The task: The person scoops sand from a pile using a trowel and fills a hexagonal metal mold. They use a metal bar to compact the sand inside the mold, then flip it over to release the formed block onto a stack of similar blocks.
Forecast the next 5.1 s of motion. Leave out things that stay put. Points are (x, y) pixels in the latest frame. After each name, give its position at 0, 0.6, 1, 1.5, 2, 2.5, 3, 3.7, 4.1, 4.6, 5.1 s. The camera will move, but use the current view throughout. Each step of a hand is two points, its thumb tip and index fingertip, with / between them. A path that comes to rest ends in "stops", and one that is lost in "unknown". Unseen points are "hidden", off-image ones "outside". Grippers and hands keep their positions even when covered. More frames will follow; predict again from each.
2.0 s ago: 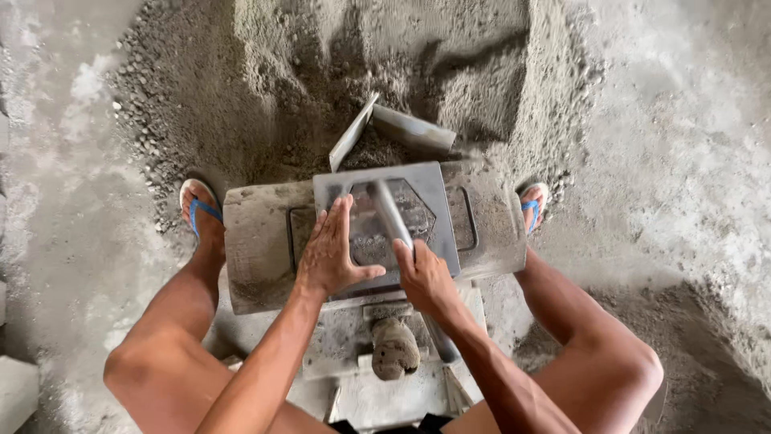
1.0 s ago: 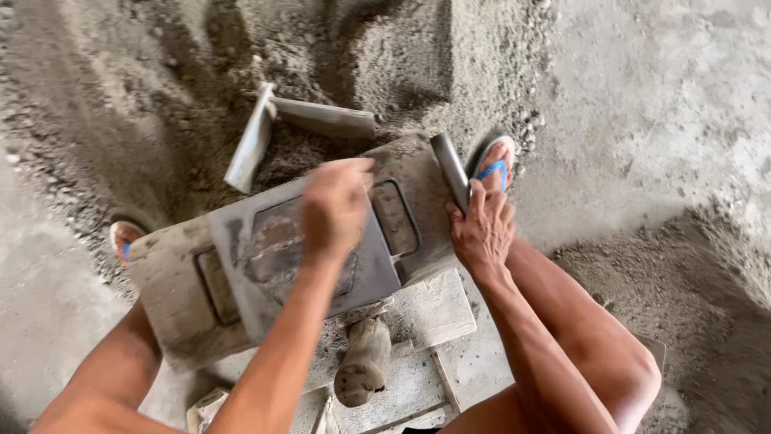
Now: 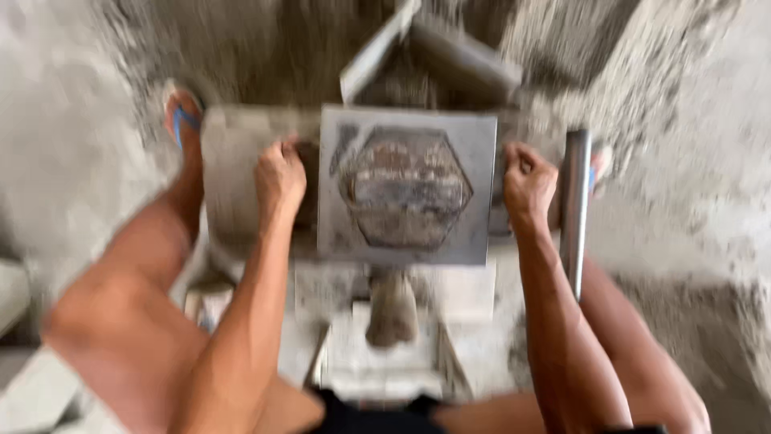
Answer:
square metal mold with hexagonal hole: (406, 187) (400, 320) (399, 289) (396, 305) (396, 305) (396, 305) (396, 305) (396, 305) (396, 305) (396, 305) hidden
hexagonal metal press plate with handle: (405, 189) (404, 336) (397, 352) (405, 364) (405, 364) (370, 304) (249, 210) (246, 192) (246, 192) (246, 192) hidden
hexagonal sand block: hidden hidden (402, 296) (402, 296) (402, 296) (402, 296) (402, 296) (402, 296) (414, 290) (389, 146) outside
left hand: (287, 146)/(296, 160) (314, 280)/(320, 295) (321, 273)/(324, 276) (409, 425)/(415, 375) (421, 425)/(418, 382) (382, 358)/(370, 322) (256, 214)/(225, 218) (300, 334)/(351, 311) (318, 319)/(357, 297) outside unknown
right hand: (511, 152)/(509, 150) (489, 294)/(479, 291) (468, 283)/(469, 276) (429, 416)/(431, 380) (425, 407)/(427, 378) (386, 358)/(385, 327) (245, 197)/(225, 198) (501, 331)/(469, 304) (495, 335)/(466, 299) unknown

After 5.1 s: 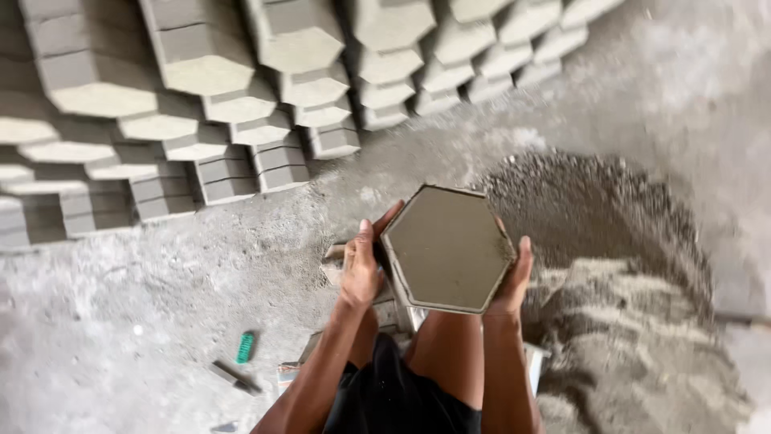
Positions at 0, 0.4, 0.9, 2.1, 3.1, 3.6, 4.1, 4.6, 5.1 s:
hexagonal sand block: (447, 248) (351, 169) (342, 170) (345, 165) (344, 165) (344, 165) hidden hidden hidden
black hexagonal plate: hidden hidden hidden (357, 185) (354, 188) (370, 205) (497, 272) (467, 399) (461, 374)
left hand: (368, 228)/(401, 209) (299, 177)/(318, 161) (324, 188)/(316, 180) (315, 165)/(323, 171) (324, 183)/(329, 184) (328, 179)/(340, 183) (498, 240)/(493, 235) (486, 398)/(485, 379) (467, 379)/(481, 360)
right hand: (531, 232)/(487, 220) (388, 139)/(377, 144) (357, 153)/(344, 159) (363, 159)/(362, 158) (364, 165)/(360, 168) (398, 188)/(390, 187) (548, 308)/(542, 301) outside (482, 405)/(486, 405)

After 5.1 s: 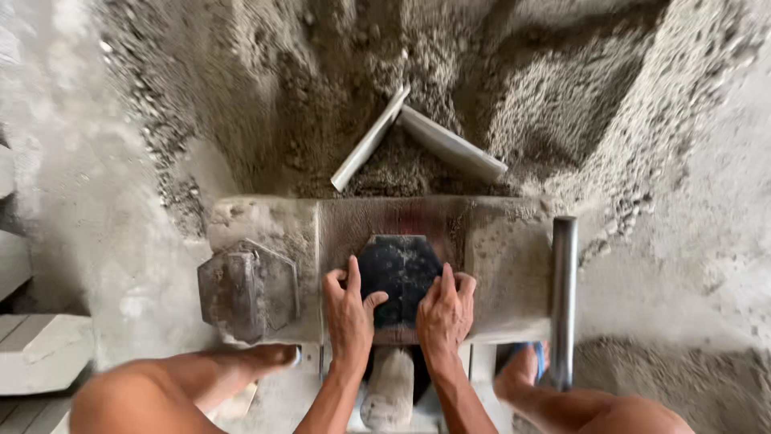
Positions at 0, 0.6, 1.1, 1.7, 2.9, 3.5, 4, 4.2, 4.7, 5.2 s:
square metal mold with hexagonal hole: (392, 386) (392, 386) (392, 386) outside (397, 279) stops
flat metal scraper: (370, 139) (370, 139) (370, 139) (370, 139) (406, 62) outside (407, 21) (349, 65) (360, 98) (322, 121)
flat metal scraper: (453, 145) (453, 145) (453, 145) (453, 145) (461, 101) outside (490, 12) (502, 73) (481, 105) (513, 101)
left hand: (383, 298)/(351, 263) (383, 371)/(367, 375) (324, 344)/(316, 334) (292, 423)/(294, 433) (395, 89)/(392, 81) outside (392, 49)/(398, 42) (337, 98)/(338, 99) (356, 128)/(363, 130) (318, 194)/(323, 165)
right hand: (440, 287)/(448, 272) (452, 370)/(461, 387) (469, 370)/(489, 349) (509, 433)/outside (491, 107)/(491, 122) outside (491, 59)/(498, 34) (514, 96)/(508, 92) (473, 124)/(466, 135) (499, 161)/(485, 154)

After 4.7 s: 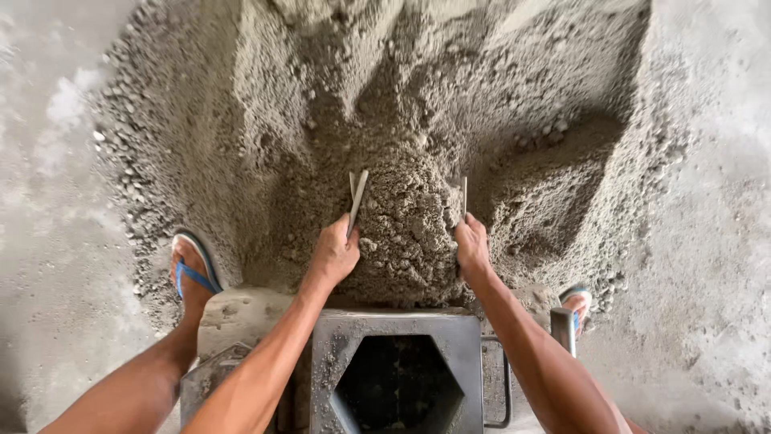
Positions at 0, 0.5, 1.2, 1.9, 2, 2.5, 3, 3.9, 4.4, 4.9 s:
flat metal scraper: (357, 205) (332, 268) (358, 323) (364, 385) (403, 397) (333, 351) (367, 398) (318, 312) (381, 210) (383, 230)
flat metal scraper: (464, 207) (499, 220) (416, 352) outside outside (428, 306) (426, 363) (413, 282) (437, 208) (398, 220)
left hand: (355, 236)/(360, 236) (333, 328)/(337, 296) (337, 398)/(339, 355) outside/(358, 405) outside/(377, 418) (319, 424)/(318, 387) outside (293, 374)/(304, 327) (358, 260)/(361, 220) (222, 297)/(214, 298)
right hand: (461, 228)/(454, 236) (492, 275)/(479, 267) (423, 408)/(390, 386) outside outside (463, 355)/(469, 370) outside (448, 339)/(449, 339) (465, 249)/(463, 227) (354, 281)/(379, 288)

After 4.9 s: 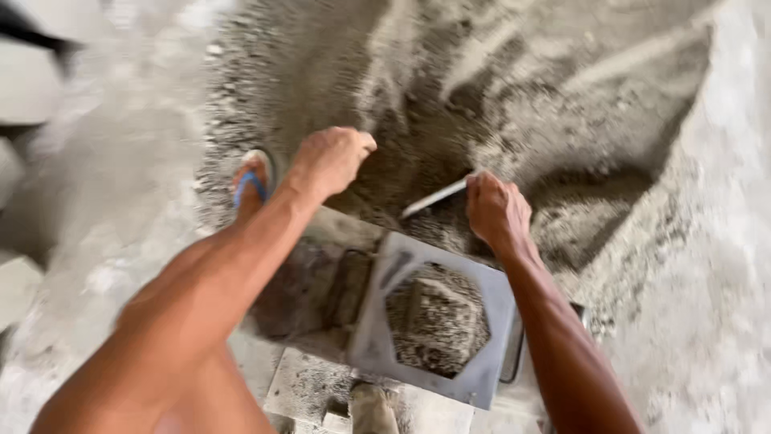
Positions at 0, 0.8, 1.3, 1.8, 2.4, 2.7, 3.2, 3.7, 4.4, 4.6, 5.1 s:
metal bar: (579, 381) (579, 381) (579, 381) (575, 380) (588, 376) (749, 427) (548, 397) (562, 380) (478, 386) (458, 391) (525, 373)
hexagonal wooden tamper: hidden (111, 355) outside (480, 314) (493, 313) (480, 318) (454, 312) (455, 314) (458, 318) (463, 314) (473, 321)
flat metal scraper: (479, 181) (499, 197) (511, 208) stops
left hand: (376, 156)/(362, 159) (139, 329)/(142, 331) (12, 336)/(12, 297) (524, 353)/(510, 292) (521, 359)/(518, 313) (513, 364)/(516, 310) (421, 325)/(426, 286) (424, 329)/(430, 289) (425, 334)/(426, 298) (429, 328)/(429, 294) (479, 357)/(485, 313)
right hand: (469, 185)/(478, 203) (152, 351)/(150, 312) (92, 273)/(92, 303) (565, 350)/(592, 342) (599, 356)/(595, 355) (770, 400)/(742, 388) (565, 382)/(537, 380) (592, 397)/(544, 390) (481, 370)/(463, 394) (466, 384)/(451, 404) (559, 402)/(566, 386)

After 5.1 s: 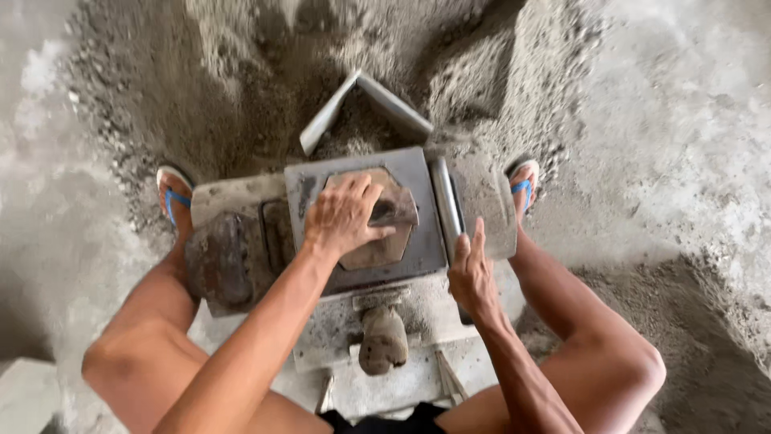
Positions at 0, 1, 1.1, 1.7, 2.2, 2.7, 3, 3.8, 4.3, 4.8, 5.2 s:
hexagonal wooden tamper: (367, 217) outside outside outside hidden hidden hidden hidden hidden hidden hidden
rectangular metal scoop blade: hidden hidden hidden hidden hidden hidden hidden (657, 406) (524, 390) (642, 431) outside
left hand: (390, 243)/(373, 204) (37, 340)/outside outside (166, 409)/(134, 416) (311, 276)/(273, 243) (367, 219)/(363, 182) (497, 227)/(475, 196) (686, 405)/(672, 397) (700, 416)/(674, 407) outside (712, 257)/(710, 244)
right hand: (465, 240)/(479, 224) outside/(10, 299) outside outside/(41, 426) (372, 232)/(409, 203) (382, 217)/(401, 185) (660, 236)/(671, 211) outside (503, 371)/(501, 375) (619, 419)/(626, 429) (736, 333)/(759, 345)

